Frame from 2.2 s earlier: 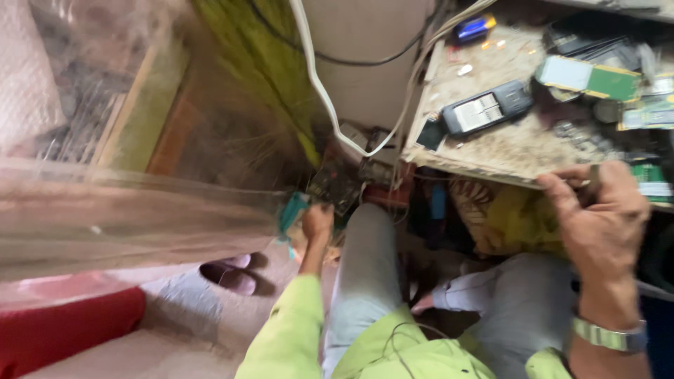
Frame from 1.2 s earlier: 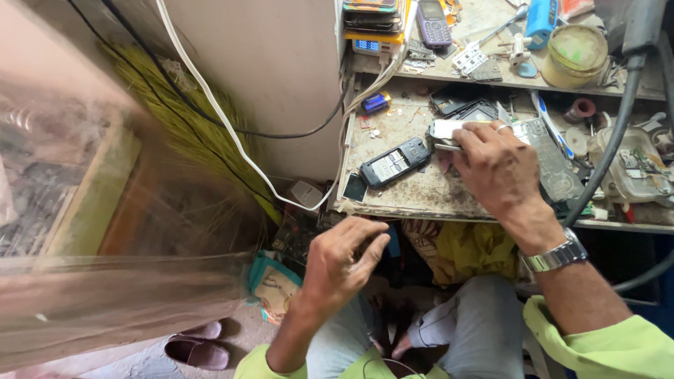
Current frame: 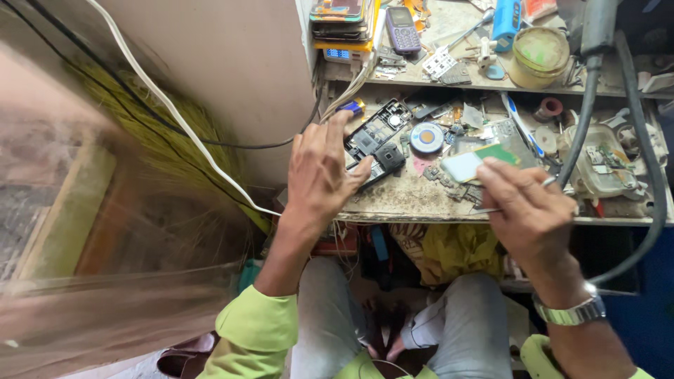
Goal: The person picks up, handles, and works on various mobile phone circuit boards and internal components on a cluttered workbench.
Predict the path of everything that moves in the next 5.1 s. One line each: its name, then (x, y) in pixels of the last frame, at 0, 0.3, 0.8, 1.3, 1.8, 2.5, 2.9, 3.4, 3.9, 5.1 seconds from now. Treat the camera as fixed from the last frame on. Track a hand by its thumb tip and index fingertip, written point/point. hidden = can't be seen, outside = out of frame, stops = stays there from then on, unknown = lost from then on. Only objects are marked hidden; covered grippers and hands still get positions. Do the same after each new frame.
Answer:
metal tweezers: (495, 208) (490, 196) (484, 179) (477, 163) (458, 209) (456, 213) (454, 219) (450, 227) (401, 257) (486, 296)
green and white circuit board: (479, 162) (506, 124) (473, 132) (473, 140) (468, 137) stops
black phone inner frame: (377, 128) (430, 123) (447, 117) stops
small circuit board fragment: hidden hidden hidden (406, 127) (412, 205) (412, 213) (411, 213) (405, 221) (363, 251) hidden
left hand: (370, 160)/(347, 113) (426, 154)/(403, 113) (410, 141)/(399, 123) (400, 128)/(395, 133) (393, 199)/(400, 203) (398, 212)/(405, 216) (393, 212)/(400, 217) (390, 226)/(395, 226) (347, 253)/(356, 252) (287, 250)/(282, 254)
right hand: (492, 178)/(485, 163) (503, 142)/(504, 132) (477, 156)/(468, 135) (473, 170)/(470, 143) (423, 210)/(424, 192) (428, 215)/(422, 216) (421, 222)/(419, 207) (415, 229)/(414, 214) (372, 261)/(373, 245) (467, 302)/(470, 298)

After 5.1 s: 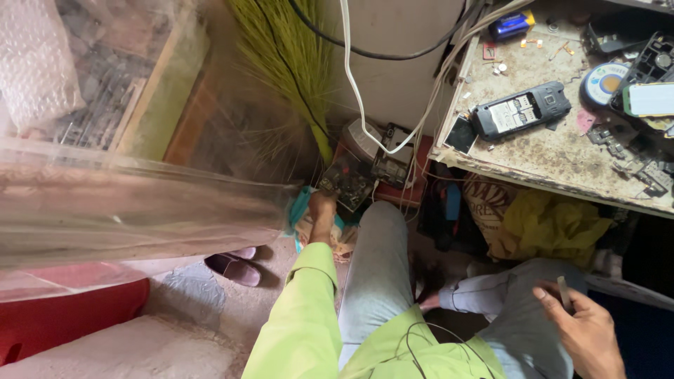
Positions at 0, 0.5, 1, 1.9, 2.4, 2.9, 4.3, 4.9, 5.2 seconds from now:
metal tweezers: (566, 295) (649, 276) (633, 179) outside outside outside outside outside outside
green and white circuit board: (655, 100) (655, 100) (655, 100) (655, 100) (655, 100) (655, 100) (655, 100) (656, 106) outside
black phone inner frame: (650, 65) (650, 65) (650, 65) (650, 65) (650, 65) (650, 65) (650, 65) (650, 65) outside
left hand: (340, 189)/(333, 191) (383, 212)/(375, 215) (544, 176)/(538, 165) (544, 214)/(540, 204) (549, 225)/(545, 214) (548, 229)/(545, 217) (569, 200)/(566, 187) (518, 143)/(522, 84) (578, 88)/(577, 77)
right hand: (540, 294)/(542, 290) (613, 259)/(617, 251) (616, 171)/(631, 161) outside outside outside outside (636, 138)/(664, 106) outside

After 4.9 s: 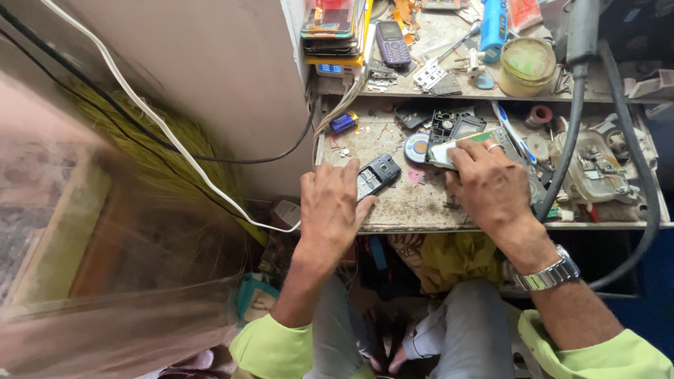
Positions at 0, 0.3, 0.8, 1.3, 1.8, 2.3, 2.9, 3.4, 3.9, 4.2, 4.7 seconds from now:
metal tweezers: (536, 185) (522, 190) (498, 199) (499, 204) (507, 209) (507, 215) (476, 213) (478, 213) (482, 211) (494, 207) (500, 211)
green and white circuit board: (461, 147) (476, 149) (507, 159) (508, 162) (515, 166) (514, 170) (486, 170) (485, 170) (494, 168) (501, 164) (508, 165)
black phone body with white label: (371, 179) (371, 179) (371, 179) (371, 179) (371, 179) (374, 184) (378, 187) (381, 185) (344, 172) (353, 175) (359, 171)
black phone back cover: (414, 115) (414, 115) (417, 117) (416, 125) (406, 199) (415, 201) (415, 201) (415, 201) (415, 201) (415, 201) (428, 195)
black phone inner frame: (443, 128) (450, 135) (477, 145) (479, 147) (446, 168) stops
phone front panel with keypad: (469, 126) (479, 131) (499, 140) (501, 142) (506, 146) (506, 149) (477, 151) (477, 151) (485, 149) (493, 144) (500, 146)
left hand: (372, 201)/(355, 160) (400, 150)/(397, 143) (397, 135)/(392, 141) (394, 134)/(398, 134) (377, 227)/(392, 217) (370, 212)/(371, 188) (382, 212)/(357, 168) (381, 215)/(355, 173) (361, 200)/(313, 174) (376, 199)/(332, 183) (430, 228)/(409, 198)
right hand: (451, 175)/(453, 151) (468, 179)/(472, 152) (495, 179)/(502, 159) (500, 182)/(506, 164) (504, 185)/(512, 168) (506, 192)/(511, 176) (478, 194)/(480, 177) (479, 192)/(481, 176) (485, 190)/(490, 173) (493, 186)/(498, 168) (499, 188)/(503, 171)

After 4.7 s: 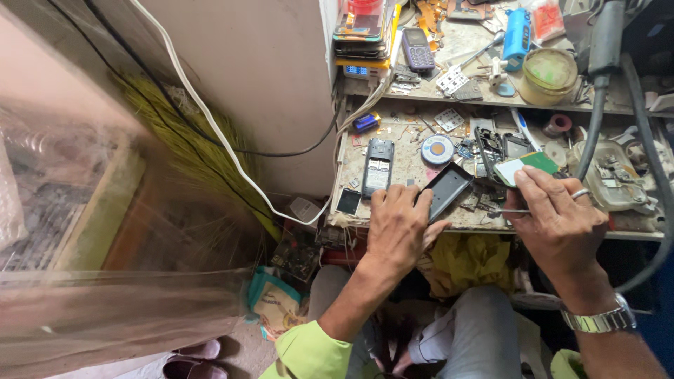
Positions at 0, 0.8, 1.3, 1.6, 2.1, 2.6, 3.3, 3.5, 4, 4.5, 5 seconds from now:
metal tweezers: (514, 211) (494, 218) (499, 215) (500, 217) (492, 217) (493, 219) (472, 224) (466, 225) (452, 229) (449, 238) (518, 234)
green and white circuit board: (524, 167) (500, 171) (507, 168) (510, 169) (500, 170) (501, 172) (452, 183) (459, 175) (455, 171) (438, 178) (503, 161)
black phone back cover: (444, 191) (325, 157) (357, 159) (377, 158) (403, 164) (423, 176) hidden hidden hidden hidden hidden
black phone inner frame: (489, 153) (489, 153) (489, 153) (489, 153) (489, 153) (480, 152) (442, 159) stops
phone front panel with keypad: (517, 148) (493, 150) (500, 148) (503, 147) (491, 149) (492, 153) (447, 162) (446, 159) (434, 154) (413, 154) (409, 175)
left hand: (443, 225)/(425, 194) (342, 184)/(297, 151) (373, 183)/(331, 149) (394, 183)/(352, 148) (418, 188)/(382, 158) (439, 203)/(407, 168) (404, 193)/(417, 175) (400, 194)/(416, 177) (411, 190)/(411, 173) (411, 164)/(416, 171) (401, 164)/(397, 158)
right hand: (514, 189)/(519, 172) (496, 194)/(496, 180) (501, 190)/(504, 176) (504, 190)/(506, 177) (492, 196)/(495, 177) (492, 196)/(494, 179) (458, 214)/(446, 191) (467, 209)/(454, 187) (463, 207)/(455, 193) (448, 216)/(444, 202) (511, 192)/(513, 185)

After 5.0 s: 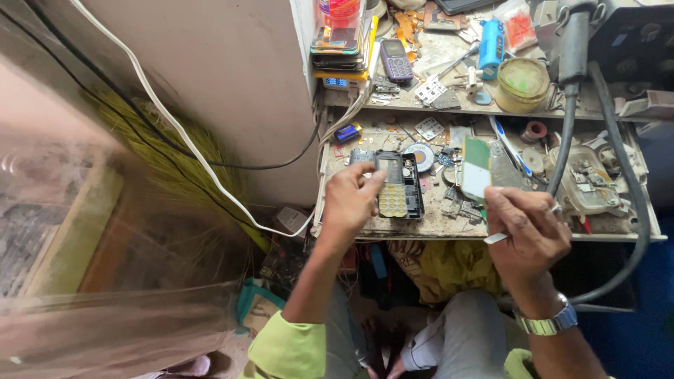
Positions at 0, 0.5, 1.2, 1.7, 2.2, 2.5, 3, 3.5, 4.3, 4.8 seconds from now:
metal tweezers: (497, 238) (436, 240) (413, 203) (418, 197) (454, 183) (415, 182) (382, 178) (472, 185) (504, 230) (469, 220)
green and white circuit board: (476, 167) (412, 181) (407, 182) (411, 177) (430, 160) (397, 163) (379, 157) stops
black phone body with white label: (361, 161) (361, 161) (361, 161) (362, 177) (322, 164) (321, 170) (317, 173) (341, 184) (347, 178) (347, 178)
black phone back cover: hidden hidden (389, 183) (392, 176) (406, 158) (377, 163) (363, 159) hidden hidden hidden
black phone inner frame: (412, 187) (412, 187) (412, 187) (392, 174) (410, 159) (379, 160) (365, 154) stops
phone front panel with keypad: (391, 183) (396, 189) (396, 188) (400, 186) (420, 169) (387, 171) hidden hidden hidden hidden
green circuit board with silver shields: (470, 168) (470, 168) (470, 168) (470, 168) (470, 168) (470, 168) (470, 168) (468, 171) (469, 202) (427, 220)
left hand: (381, 173)/(378, 167) (392, 172)/(377, 166) (379, 195)/(374, 181) (377, 202)/(335, 163) (334, 182)/(275, 152) (333, 183)/(276, 158) (330, 190)/(276, 166) (360, 204)/(324, 189) (396, 233)/(388, 214) (409, 236)/(407, 217)
right hand: (489, 197)/(489, 190) (437, 211)/(431, 198) (393, 213)/(419, 180) (397, 206)/(427, 180) (416, 187)/(444, 173) (386, 190)/(416, 173) (356, 193)/(394, 171) (472, 190)/(481, 163) (488, 205)/(486, 195) (471, 218)/(458, 197)

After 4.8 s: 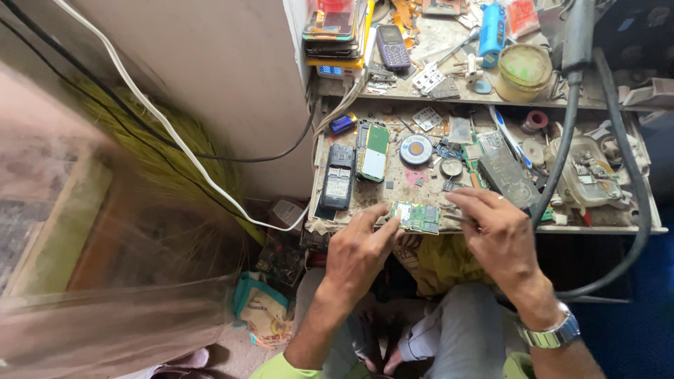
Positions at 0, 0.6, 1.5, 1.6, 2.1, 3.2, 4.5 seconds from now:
metal tweezers: (459, 218) (487, 154) (531, 132) (523, 127) (421, 125) (448, 119) (440, 258)
round solder wick spool: (416, 149) (416, 149) (417, 155) (410, 149) (394, 202) (398, 176) (398, 176)
left hand: (398, 233)/(396, 214) (401, 218)/(399, 205) (415, 178)/(420, 122) (409, 175)/(412, 118) (397, 226)/(396, 175) (398, 207)/(391, 177) (389, 295)/(393, 283)
right hand: (461, 216)/(448, 194) (469, 162)/(478, 149) (525, 143)/(531, 122) (513, 136)/(518, 121) (417, 132)/(424, 115) (447, 132)/(458, 124) (414, 271)/(411, 286)

